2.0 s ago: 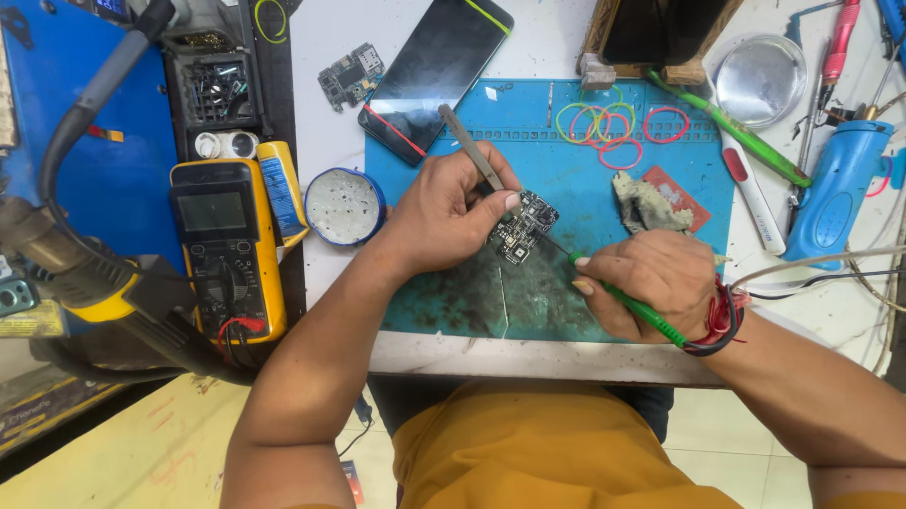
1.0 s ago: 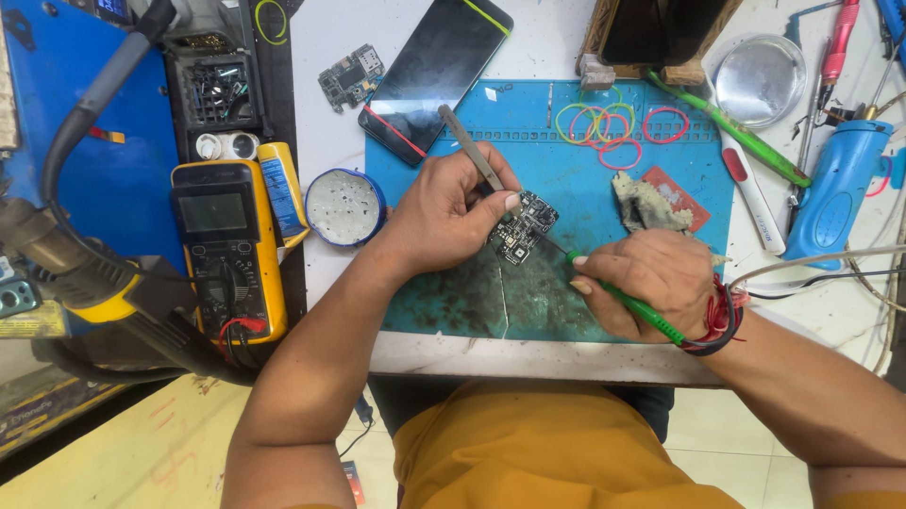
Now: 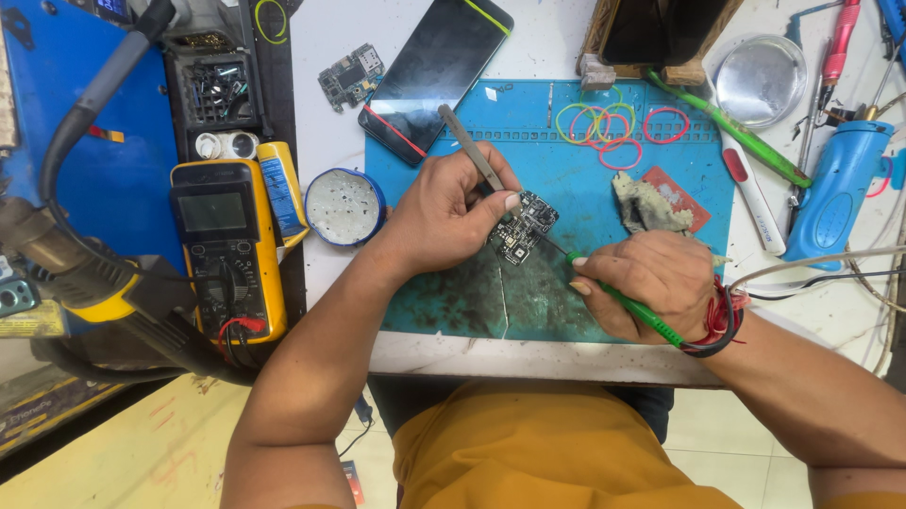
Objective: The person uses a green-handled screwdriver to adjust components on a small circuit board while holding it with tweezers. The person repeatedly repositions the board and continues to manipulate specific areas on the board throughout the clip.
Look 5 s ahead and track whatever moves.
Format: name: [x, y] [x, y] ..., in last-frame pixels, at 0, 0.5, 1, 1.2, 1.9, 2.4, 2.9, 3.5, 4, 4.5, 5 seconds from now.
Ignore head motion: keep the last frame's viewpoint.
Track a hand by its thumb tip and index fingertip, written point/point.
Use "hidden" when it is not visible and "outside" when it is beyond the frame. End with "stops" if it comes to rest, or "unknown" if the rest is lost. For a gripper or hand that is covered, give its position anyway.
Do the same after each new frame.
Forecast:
metal tweezers: [474, 153] [475, 153] [475, 153] [475, 153] [475, 153] [474, 154] [473, 154] [476, 139] [487, 129] [503, 142] [503, 140]
green-handled screwdriver-like tool: [612, 290] [614, 290] [614, 291] [612, 291] [609, 293] [608, 294] [611, 295] [674, 254] [641, 293] [627, 282] [619, 281]
left hand: [513, 199]/[509, 196] [512, 200]/[506, 194] [513, 200]/[508, 197] [513, 199]/[509, 196] [514, 199]/[507, 195] [512, 200]/[509, 194] [513, 200]/[508, 197] [516, 175]/[513, 168] [525, 167]/[520, 161] [524, 192]/[520, 184] [524, 191]/[521, 182]
right hand: [581, 274]/[590, 265] [585, 274]/[591, 264] [585, 274]/[590, 267] [582, 276]/[589, 267] [579, 278]/[586, 267] [577, 281]/[584, 270] [581, 282]/[587, 270] [639, 233]/[642, 228] [597, 275]/[608, 274] [588, 267]/[599, 266] [584, 266]/[594, 262]

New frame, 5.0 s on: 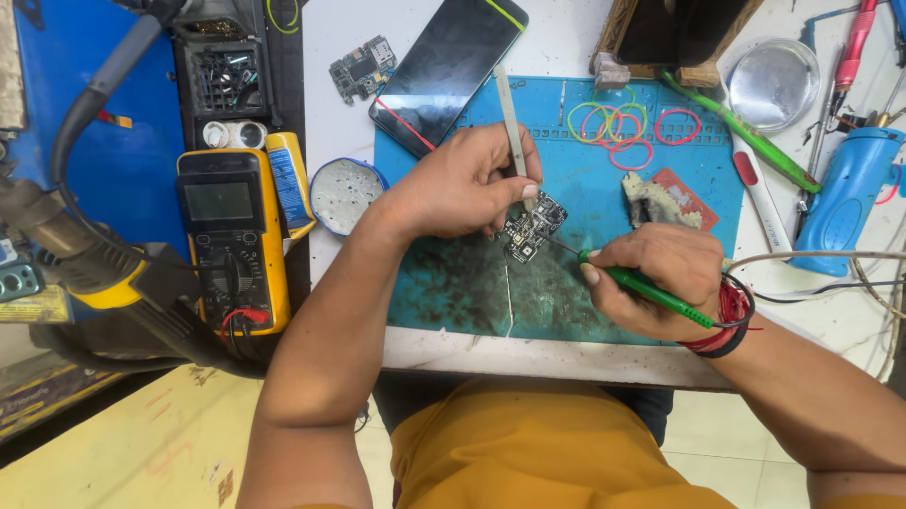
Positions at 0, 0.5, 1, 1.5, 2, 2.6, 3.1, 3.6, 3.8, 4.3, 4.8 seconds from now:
metal tweezers: [514, 136] [514, 135] [513, 136] [511, 134] [505, 123] [498, 120] [490, 119] [494, 122] [498, 127] [506, 139] [514, 148]
green-handled screwdriver-like tool: [627, 280] [625, 278] [625, 280] [625, 282] [646, 272] [623, 225] [617, 225] [636, 233] [650, 247] [647, 266] [645, 266]
left hand: [534, 188]/[530, 178] [533, 187]/[530, 177] [534, 188]/[530, 178] [530, 184]/[529, 177] [536, 170]/[531, 158] [526, 164]/[521, 155] [519, 161]/[513, 151] [526, 168]/[521, 158] [528, 173]/[523, 163] [531, 185]/[525, 175] [531, 198]/[529, 183]
right hand: [592, 264]/[602, 260] [590, 262]/[600, 258] [589, 263]/[599, 259] [591, 266]/[599, 259] [606, 255]/[618, 251] [576, 248]/[593, 197] [567, 263]/[590, 204] [615, 236]/[624, 192] [619, 234]/[626, 211] [614, 250]/[628, 243] [610, 251]/[623, 244]

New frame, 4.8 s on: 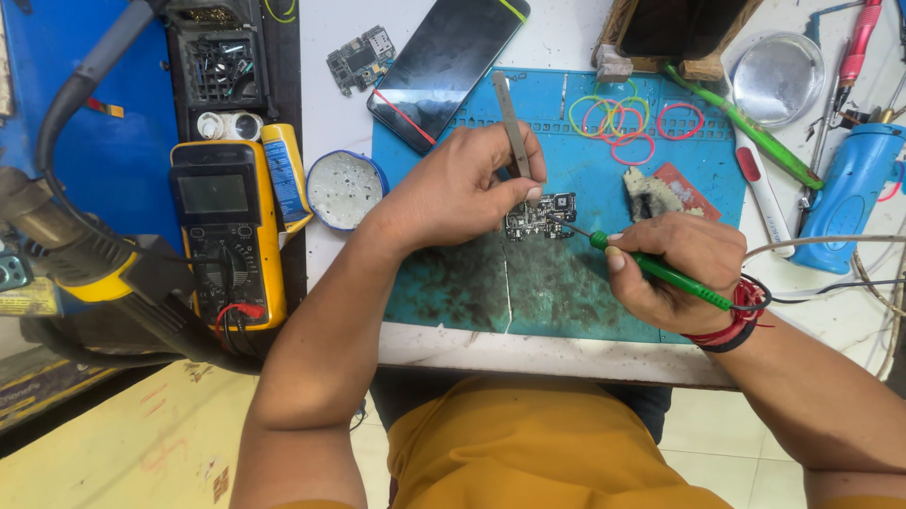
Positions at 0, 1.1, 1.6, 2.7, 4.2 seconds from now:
green-handled screwdriver-like tool: [647, 263] [635, 276] [634, 277] [637, 277] [655, 259]

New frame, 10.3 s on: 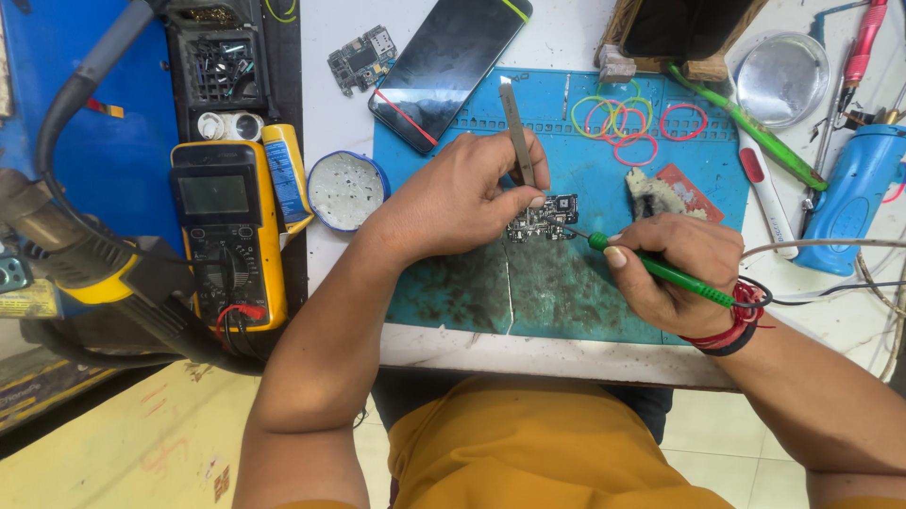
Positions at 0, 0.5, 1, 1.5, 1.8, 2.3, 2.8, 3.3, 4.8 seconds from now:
green-handled screwdriver-like tool: [648, 264] [647, 263] [647, 261] [646, 260] [645, 260] [644, 260] [634, 229] [602, 246] [656, 251]
right hand: [611, 246]/[628, 242] [611, 244]/[628, 243] [609, 244]/[625, 240] [606, 244]/[625, 241] [604, 246]/[624, 241] [606, 246]/[624, 240] [600, 226]/[596, 190] [575, 252]/[570, 234] [613, 238]/[628, 232]

